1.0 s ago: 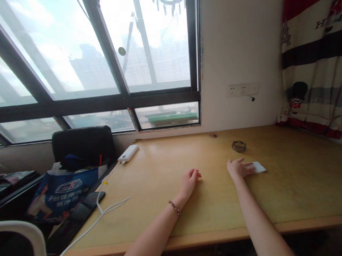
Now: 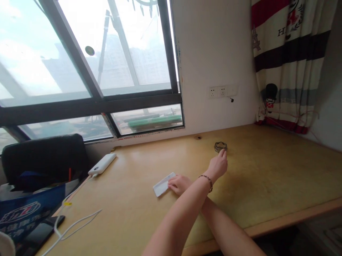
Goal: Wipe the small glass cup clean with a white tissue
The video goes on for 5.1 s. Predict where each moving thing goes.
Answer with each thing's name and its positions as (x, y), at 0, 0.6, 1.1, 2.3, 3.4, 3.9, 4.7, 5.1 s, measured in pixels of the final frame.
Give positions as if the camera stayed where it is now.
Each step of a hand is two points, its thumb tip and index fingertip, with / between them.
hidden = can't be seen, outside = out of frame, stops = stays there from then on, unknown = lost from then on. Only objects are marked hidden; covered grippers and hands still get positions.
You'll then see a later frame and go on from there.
small glass cup: (220, 147) (220, 147) (192, 154) (130, 167) (126, 167) stops
white tissue: (164, 185) (166, 183) (162, 179) (161, 182) (161, 181) (130, 190) (111, 201) (116, 198)
left hand: (227, 161)/(228, 152) (226, 159)/(224, 147) (193, 160)/(193, 159) (131, 172)/(133, 167) (182, 191)/(180, 177) (155, 184)/(152, 183) (141, 186)/(139, 186) (171, 165)/(174, 162)
right hand: (169, 187)/(171, 189) (171, 183)/(170, 186) (173, 185)/(169, 181) (174, 184)/(170, 183) (176, 183)/(170, 185) (178, 180)/(176, 181) (178, 180)/(176, 182) (176, 174)/(174, 168)

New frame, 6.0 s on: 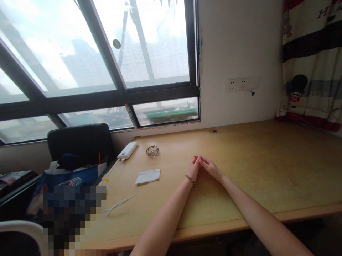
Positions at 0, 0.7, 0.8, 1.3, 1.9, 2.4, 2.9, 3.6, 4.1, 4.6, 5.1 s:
white tissue: (148, 176) (148, 176) (148, 176) (148, 176) (148, 176) (148, 176) (148, 176) (148, 176) (148, 176) (201, 160) (201, 156)
left hand: (200, 157)/(203, 158) (201, 156)/(204, 158) (201, 156)/(204, 158) (201, 157)/(205, 158) (201, 157)/(205, 158) (201, 157)/(204, 158) (201, 157)/(205, 158) (201, 156)/(202, 154) (176, 159)/(165, 156) (208, 169)/(208, 172) (203, 162)/(204, 164)
right hand: (200, 160)/(194, 156) (199, 162)/(195, 156) (199, 162)/(195, 156) (199, 162)/(195, 156) (199, 163)/(195, 156) (199, 162)/(195, 156) (199, 162)/(195, 156) (201, 160)/(199, 153) (209, 154)/(207, 158) (208, 158)/(207, 155) (207, 158)/(205, 156)

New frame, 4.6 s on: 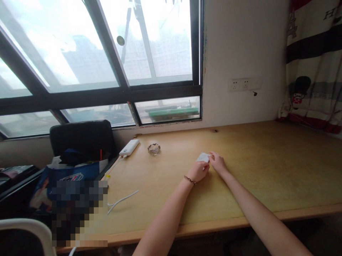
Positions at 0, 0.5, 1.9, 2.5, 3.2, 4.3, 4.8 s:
small glass cup: (154, 149) (154, 149) (154, 149) (154, 149) (155, 149) (198, 155) (204, 155)
left hand: (209, 167)/(209, 170) (204, 160)/(205, 162) (199, 156)/(199, 157) (197, 154)/(195, 153) (168, 152)/(166, 149) (199, 165)/(199, 163) (204, 165)/(199, 155)

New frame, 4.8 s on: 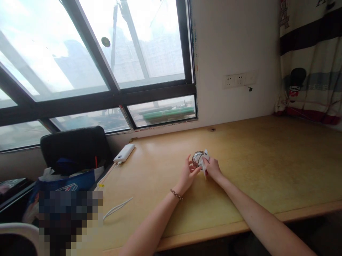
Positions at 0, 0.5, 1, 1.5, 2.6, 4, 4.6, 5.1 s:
small glass cup: (198, 159) (195, 164) (193, 170) (194, 162) (194, 163) (195, 162) (191, 168) (193, 170)
white tissue: (205, 162) (203, 167) (199, 169) (201, 166) (202, 167) (201, 168) (201, 168) (199, 171)
left hand: (200, 168)/(195, 158) (198, 168)/(196, 167) (191, 163)/(194, 169) (197, 166)/(198, 162) (199, 169)/(200, 164) (197, 167)/(199, 165) (186, 160)/(194, 171) (188, 162)/(194, 174)
right hand: (204, 157)/(203, 162) (201, 163)/(200, 164) (198, 166)/(198, 171) (200, 160)/(202, 170) (201, 160)/(200, 168) (201, 161)/(197, 166) (198, 164)/(199, 168) (199, 163)/(196, 162)

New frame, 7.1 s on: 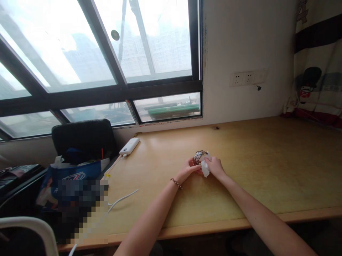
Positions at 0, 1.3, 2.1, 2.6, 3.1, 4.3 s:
small glass cup: (200, 158) (200, 158) (202, 157) (193, 152) stops
white tissue: (205, 166) (207, 163) (206, 158) (204, 155) (197, 156) (196, 154)
left hand: (201, 166)/(203, 159) (204, 169)/(198, 161) (195, 158)/(200, 162) (186, 154)/(190, 156) (189, 156)/(192, 159) (185, 153)/(190, 156)
right hand: (205, 158)/(205, 162) (202, 159)/(202, 161) (208, 157)/(204, 151) (204, 155)/(199, 150) (199, 160)/(198, 147) (200, 161)/(194, 155)

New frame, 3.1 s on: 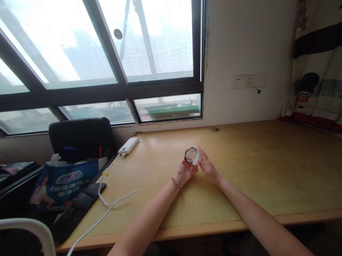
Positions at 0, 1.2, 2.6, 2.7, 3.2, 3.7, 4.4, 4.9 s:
small glass cup: (192, 156) (191, 155) (196, 161) (196, 162) (199, 158) (200, 160) (202, 161) (204, 165)
white tissue: (197, 157) (196, 155) (198, 156) (197, 157) (203, 162) (202, 158) (200, 153) (200, 153)
left hand: (189, 157)/(191, 160) (185, 154)/(190, 157) (193, 157)/(198, 157) (193, 157)/(199, 160) (197, 161)/(196, 163) (205, 169)/(196, 155) (206, 169)/(200, 156) (203, 167)/(203, 159)
right hand: (199, 161)/(198, 149) (200, 162)/(194, 156) (198, 163)/(191, 156) (201, 160)/(195, 153) (204, 155)/(199, 156) (211, 153)/(199, 154) (208, 156)/(203, 155) (206, 157)/(202, 155)

